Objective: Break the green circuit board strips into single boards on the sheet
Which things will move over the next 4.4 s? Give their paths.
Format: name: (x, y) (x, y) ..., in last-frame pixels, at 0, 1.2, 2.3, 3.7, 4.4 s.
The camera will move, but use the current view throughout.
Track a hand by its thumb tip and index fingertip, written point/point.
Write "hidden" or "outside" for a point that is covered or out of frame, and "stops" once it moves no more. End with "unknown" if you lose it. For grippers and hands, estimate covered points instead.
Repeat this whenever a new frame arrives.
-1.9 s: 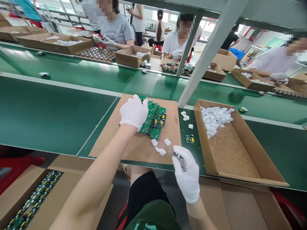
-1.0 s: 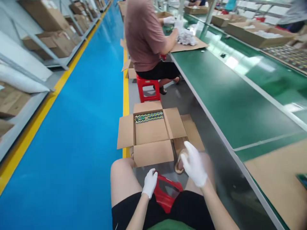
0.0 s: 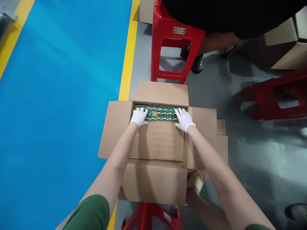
stack of long circuit board strips: (162, 114) (167, 128) (165, 128) hidden hidden
medium circuit board strip: (150, 117) (153, 150) (151, 152) stops
left hand: (147, 123)/(147, 110) (148, 158)/(143, 148) (153, 179)/(154, 167) unknown
right hand: (177, 125)/(176, 110) (173, 136)/(174, 127) (171, 135)/(174, 128) unknown

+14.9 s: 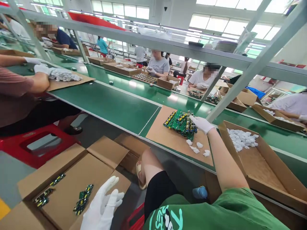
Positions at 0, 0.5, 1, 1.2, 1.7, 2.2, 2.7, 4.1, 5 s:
short circuit board strip: (44, 197) (44, 197) (44, 197) (44, 197) (61, 193) (78, 193) stops
pair of small circuit boards: (58, 180) (58, 180) (58, 180) (58, 180) (56, 183) (68, 179) (78, 189) (83, 198) (76, 191)
bunch of small circuit boards: hidden hidden hidden hidden hidden hidden (51, 203) (61, 211) (61, 211)
left hand: (115, 187)/(114, 179) (89, 218)/(92, 220) (72, 207)/(69, 212) (54, 201)/(49, 204) (58, 195)/(57, 197) (54, 199)/(51, 199) (59, 204)/(61, 202) (83, 202)/(84, 201) (73, 195)/(74, 196)
right hand: (189, 118)/(192, 124) (137, 136)/(135, 127) (96, 195)/(95, 191) (90, 184)/(88, 180) (63, 182)/(61, 177) (73, 181)/(72, 178) (80, 191)/(76, 189) (86, 198)/(88, 193) (82, 192)/(84, 187)

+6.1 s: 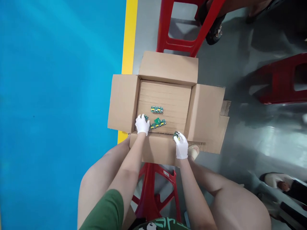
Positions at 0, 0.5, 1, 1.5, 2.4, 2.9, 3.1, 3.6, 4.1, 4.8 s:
pair of small circuit boards: (177, 135) (181, 138) (182, 138) (183, 139) (185, 140) (185, 141) (184, 141) (192, 145) hidden hidden
bunch of small circuit boards: (146, 118) (153, 119) (154, 119) (148, 118) (149, 119) (147, 120) (147, 121) (152, 121) hidden hidden
left hand: (149, 118)/(144, 114) (161, 122)/(159, 118) (157, 121)/(159, 116) (149, 116)/(146, 115) (149, 122)/(150, 116) (150, 122)/(145, 117) (149, 121)/(145, 120) (157, 121)/(154, 118) unknown
right hand: (174, 137)/(177, 132) (179, 139)/(182, 134) (180, 138)/(183, 134) (182, 139)/(184, 135) (183, 140)/(186, 136) (183, 141)/(185, 137) (182, 141)/(185, 137) (190, 148)/(194, 140) unknown

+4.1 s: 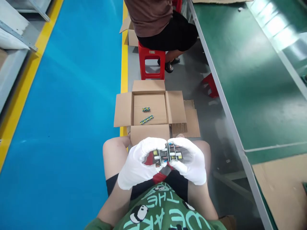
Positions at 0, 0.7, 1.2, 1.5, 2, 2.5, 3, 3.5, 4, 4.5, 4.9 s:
pair of small circuit boards: (175, 153) hidden outside outside hidden hidden hidden hidden hidden outside outside
bunch of small circuit boards: (161, 157) outside outside outside outside outside outside stops
left hand: (162, 160)/(164, 146) outside outside outside outside outside outside outside outside outside outside
right hand: (169, 159)/(173, 142) outside outside outside unknown

